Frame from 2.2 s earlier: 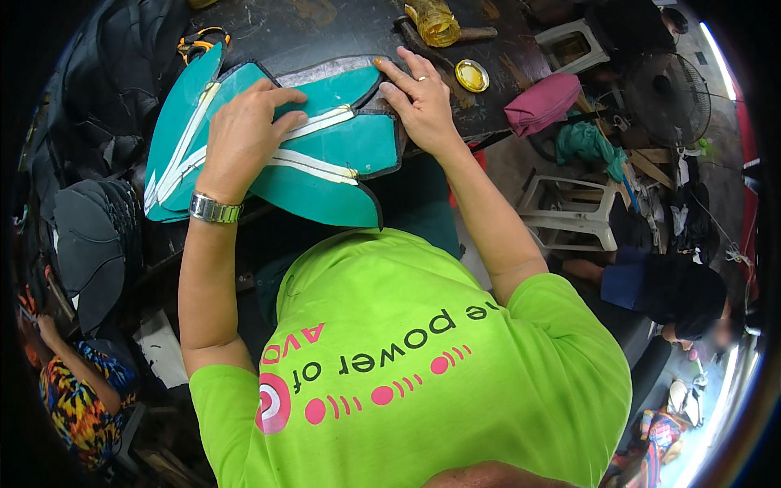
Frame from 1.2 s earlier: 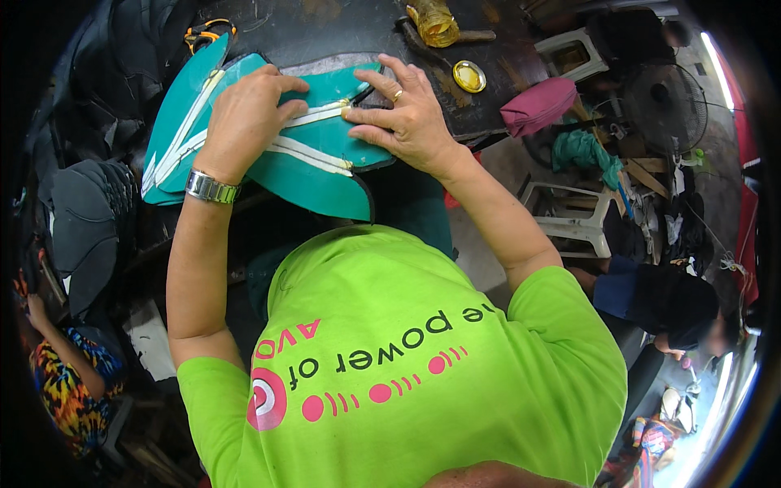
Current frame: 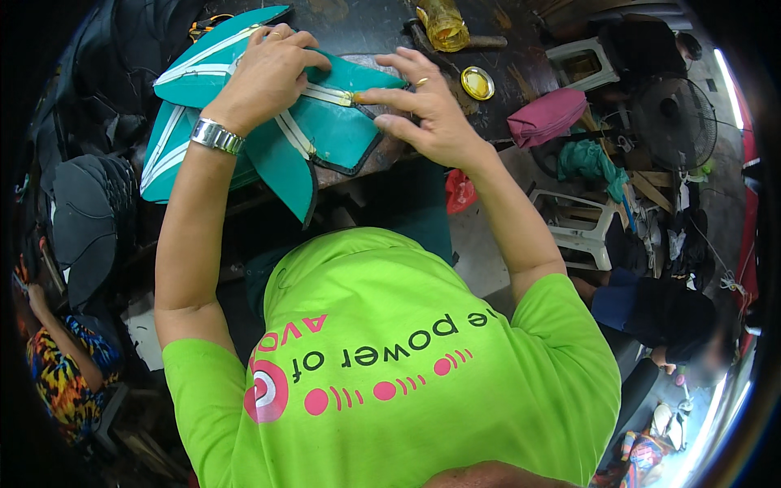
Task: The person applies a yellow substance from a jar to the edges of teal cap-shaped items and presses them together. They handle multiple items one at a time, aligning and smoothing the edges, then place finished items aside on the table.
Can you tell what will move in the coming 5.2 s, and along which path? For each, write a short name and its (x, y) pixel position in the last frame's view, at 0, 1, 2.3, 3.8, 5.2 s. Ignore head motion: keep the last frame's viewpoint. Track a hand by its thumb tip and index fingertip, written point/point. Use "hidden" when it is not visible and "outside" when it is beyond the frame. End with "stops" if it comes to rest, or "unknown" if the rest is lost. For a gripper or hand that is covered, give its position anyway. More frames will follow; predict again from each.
teal fabric panel with white zippers: (307, 116) (310, 122) (313, 113) (320, 103) (320, 74)
left hand: (297, 72)/(318, 61) (297, 72)/(319, 61) (291, 132)/(277, 87) (284, 135)/(286, 95) (278, 73)/(305, 38)
right hand: (382, 122)/(366, 103) (392, 157)/(376, 131) (393, 105)/(393, 79) (364, 137)/(369, 117) (364, 129)/(343, 107)

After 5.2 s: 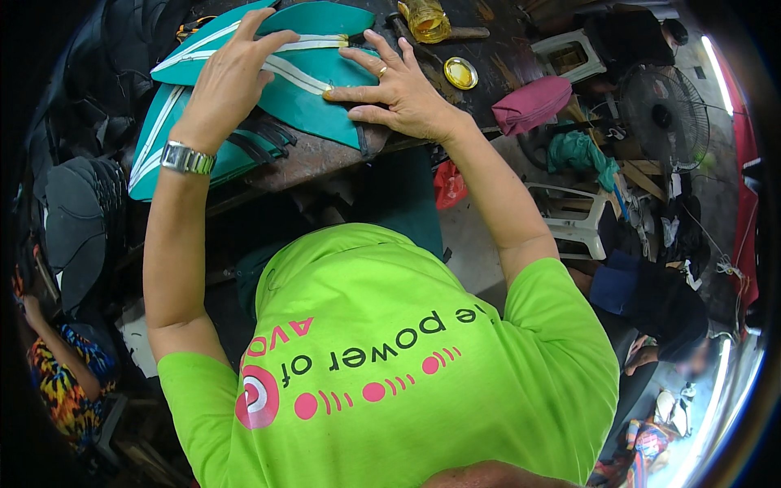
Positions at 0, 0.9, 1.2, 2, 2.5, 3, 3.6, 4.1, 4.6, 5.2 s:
teal fabric panel with white zippers: (305, 71) (307, 59) (364, 90) outside outside outside hidden hidden hidden hidden
teal fabric panel with white zippers: (210, 51) (210, 51) (210, 51) (210, 51) (210, 51) (210, 51) (243, 36) (286, 100) (289, 109) (288, 114)
left hand: (263, 70)/(289, 35) (263, 58)/(288, 10) (340, 62)/outside (259, 167)/(263, 152) (260, 186)/(247, 168) (153, 185)/(185, 133) (195, 52)/(175, 30) (238, 119)/(233, 84) (250, 127)/(245, 95) (252, 128)/(246, 95)
right hand: (349, 122)/(328, 101) (384, 191)/(365, 144) (328, 44)/outside outside outside outside (427, 65)/(431, 42) (450, 67)/(442, 48) (371, 87)/(380, 55) (339, 124)/(345, 86)

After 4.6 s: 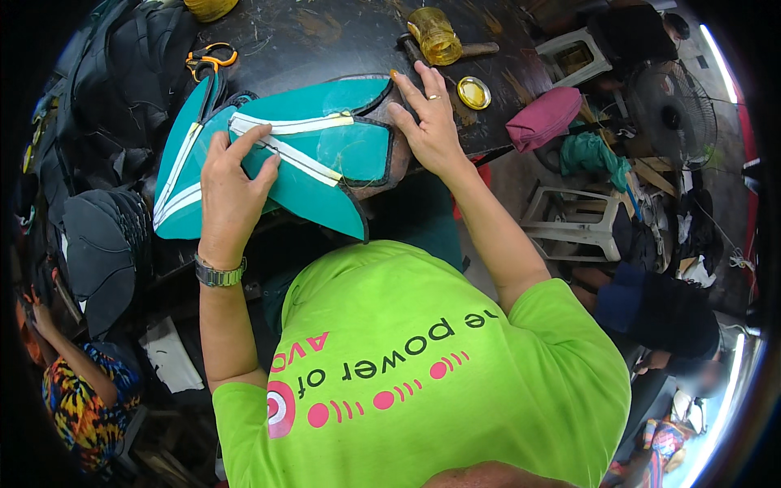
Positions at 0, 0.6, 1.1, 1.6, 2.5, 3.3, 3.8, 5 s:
teal fabric panel with white zippers: (311, 144) (311, 146) (310, 147) (311, 146) (323, 141) (332, 141) (343, 142) (330, 131)
left hand: (272, 159)/(265, 127) (274, 160)/(265, 126) (273, 157)/(265, 124) (273, 151)/(265, 119) (317, 175)/(320, 155) (374, 193)/(368, 186) (324, 129)/(321, 140) (290, 138)/(233, 103)
right hand: (387, 112)/(393, 79) (359, 151)/(362, 112) (356, 152)/(352, 115) (363, 146)/(357, 130) (363, 176)/(343, 149) (410, 143)/(440, 85) (437, 87)/(441, 54) (411, 128)/(403, 84)

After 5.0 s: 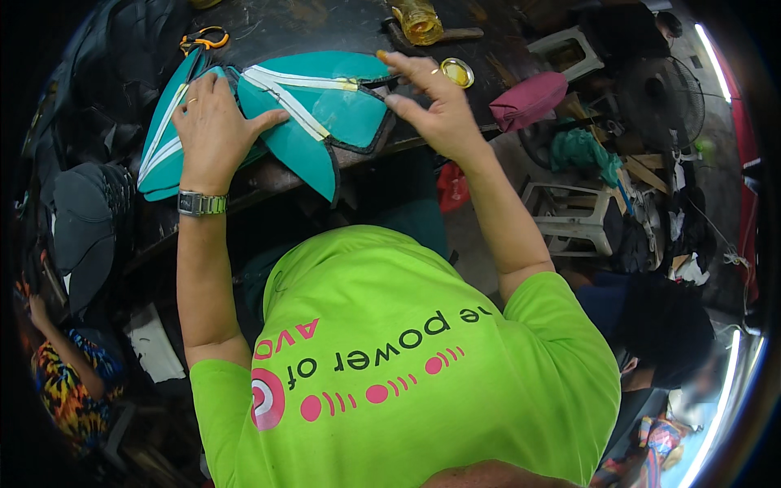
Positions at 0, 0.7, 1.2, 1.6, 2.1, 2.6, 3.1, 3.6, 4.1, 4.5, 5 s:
teal fabric panel with white zippers: (315, 107) (317, 98) (317, 88) (318, 89) (319, 87) (318, 88) (275, 51) (290, 99) stops
left hand: (275, 113)/(222, 79) (283, 79)/(267, 27) (286, 65)/(296, 44) (286, 65)/(296, 45) (287, 65)/(289, 43) (288, 67)/(290, 44) (232, 60)/(228, 34) (284, 149)/(251, 106) (300, 155)/(255, 107) (300, 155)/(262, 107) (300, 152)/(280, 99)
right hand: (394, 101)/(386, 57) (377, 112)/(374, 75) (356, 113)/(347, 96) (371, 123)/(357, 112) (386, 140)/(370, 128) (377, 137)/(361, 118) (437, 66)/(432, 46) (431, 62)/(425, 44) (372, 134)/(374, 95) (353, 143)/(365, 105) (340, 149)/(330, 121)

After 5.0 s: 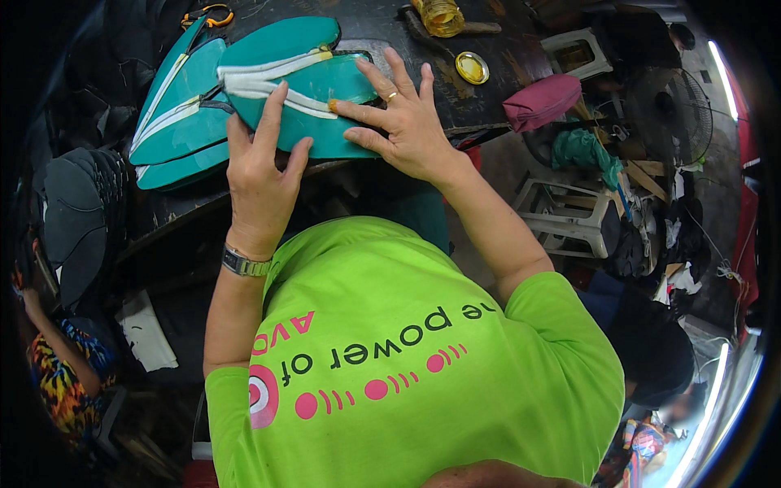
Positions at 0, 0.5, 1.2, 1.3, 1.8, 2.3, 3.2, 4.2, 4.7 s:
teal fabric panel with white zippers: (299, 85) (332, 62) (329, 63) (332, 67) (334, 66) (386, 78) outside outside outside
left hand: (304, 141)/(286, 85) (290, 92)/(305, 35) (292, 87)/(302, 36) (294, 87)/(302, 36) (292, 86)/(300, 36) (327, 91)/(364, 65) (318, 149)/(325, 134) (374, 115)/(383, 94) (422, 83)/(420, 53)
right hand: (345, 140)/(336, 110) (354, 119)/(344, 97) (370, 163)/(347, 136) (368, 177)/(346, 149) (364, 171)/(353, 134) (389, 87)/(344, 14) outside (433, 18)/outside (433, 29)/outside

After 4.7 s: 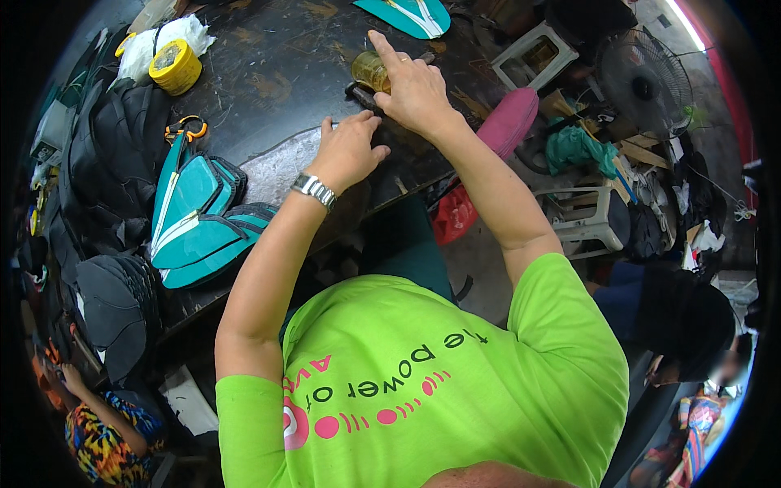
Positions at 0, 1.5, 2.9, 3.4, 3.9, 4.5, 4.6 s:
teal fabric panel with white zippers: (195, 210) (196, 205) (295, 226) (301, 225) stops
left hand: (383, 149)/(374, 119) (192, 241)/(153, 222) (276, 220)/(272, 196) (278, 220)/(274, 196) (279, 219)/(275, 198) (272, 267)/(251, 233) (268, 263)/(249, 232)
right hand: (378, 93)/(375, 31) (412, 158)/(388, 124) (344, 161)/(338, 130) (324, 151)/(315, 126) (323, 201)/(315, 177) (323, 206)/(319, 180) (322, 201)/(315, 174)

